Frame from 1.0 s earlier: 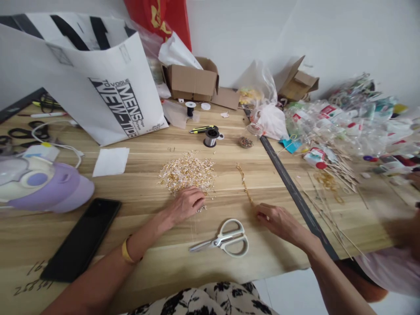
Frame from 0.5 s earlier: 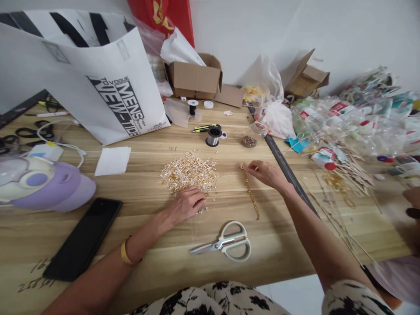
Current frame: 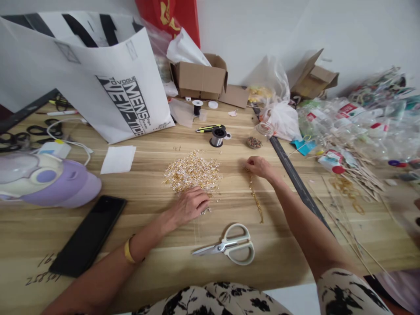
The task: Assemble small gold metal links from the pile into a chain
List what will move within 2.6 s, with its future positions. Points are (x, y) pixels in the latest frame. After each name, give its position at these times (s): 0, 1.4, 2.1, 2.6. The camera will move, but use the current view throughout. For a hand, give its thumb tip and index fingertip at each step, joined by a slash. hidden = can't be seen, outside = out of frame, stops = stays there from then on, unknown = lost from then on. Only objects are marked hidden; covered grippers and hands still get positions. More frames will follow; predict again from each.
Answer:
right hand: (247, 165)/(247, 168) (249, 158)/(248, 159) (252, 181)/(252, 181) (254, 187)/(254, 190)

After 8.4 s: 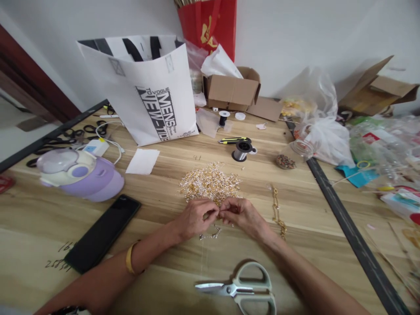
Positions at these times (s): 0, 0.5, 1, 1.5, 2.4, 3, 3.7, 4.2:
left hand: (217, 211)/(217, 217) (215, 207)/(216, 211) (215, 204)/(216, 207) (217, 211)/(216, 212) (213, 203)/(213, 205) (214, 204)/(213, 207) (210, 200)/(213, 202) (209, 200)/(214, 201)
right hand: (219, 214)/(221, 216) (220, 209)/(219, 212) (221, 205)/(222, 207) (223, 205)/(224, 208) (226, 203)/(225, 206) stops

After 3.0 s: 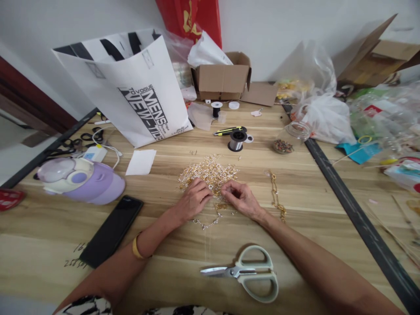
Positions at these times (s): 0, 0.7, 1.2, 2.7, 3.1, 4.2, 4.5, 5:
thin strand of small silvery beads: (208, 225) (208, 224) (208, 225) (207, 226) (207, 226) (209, 223) (213, 219) (213, 215)
left hand: (213, 196)/(212, 198) (208, 192)/(211, 194) (207, 192)/(212, 193) (215, 197)/(214, 200) (214, 197)/(213, 200) (220, 217)/(215, 213) (220, 218)/(216, 218) (219, 212)/(216, 217)
right hand: (222, 192)/(223, 195) (222, 192)/(223, 195) (223, 194)/(221, 195) (218, 200)/(216, 202) (219, 199)/(216, 200) (225, 188)/(225, 191) (226, 188)/(225, 191) (228, 186)/(228, 189)

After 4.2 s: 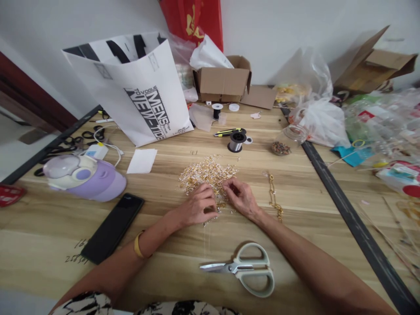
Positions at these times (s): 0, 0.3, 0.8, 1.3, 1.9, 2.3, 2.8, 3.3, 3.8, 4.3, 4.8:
thin strand of small silvery beads: (209, 220) (212, 217) (213, 213) stops
left hand: (220, 215)/(214, 211) (220, 216)/(216, 216) (218, 211)/(216, 215) (217, 209)/(219, 213) (216, 209)/(223, 211) (216, 209)/(224, 209) (217, 210)/(224, 208) (216, 209)/(225, 205) (216, 209)/(225, 202) (217, 210)/(226, 196) (217, 211)/(223, 196)
right hand: (225, 187)/(224, 190) (225, 187)/(225, 190) (228, 186)/(227, 188) (227, 185)/(227, 188) (227, 186)/(227, 189) (227, 186)/(226, 189) (227, 186)/(226, 188) (228, 185)/(227, 188) (229, 184)/(228, 187) (229, 183)/(228, 186) (231, 182)/(231, 184)

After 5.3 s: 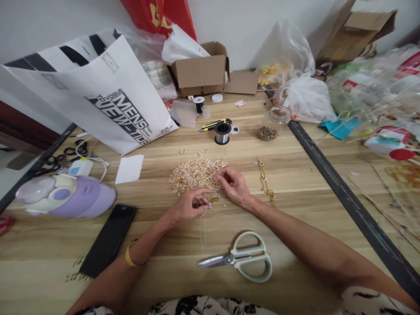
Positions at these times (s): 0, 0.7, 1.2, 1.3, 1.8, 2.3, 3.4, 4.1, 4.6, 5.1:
left hand: (209, 209)/(214, 194) (211, 210)/(217, 197) (212, 211)/(217, 199) (212, 211)/(217, 199) (210, 212)/(217, 200) (210, 212)/(217, 200) (211, 214)/(218, 200) (209, 213)/(215, 205) (212, 211)/(213, 211) (213, 208)/(211, 210)

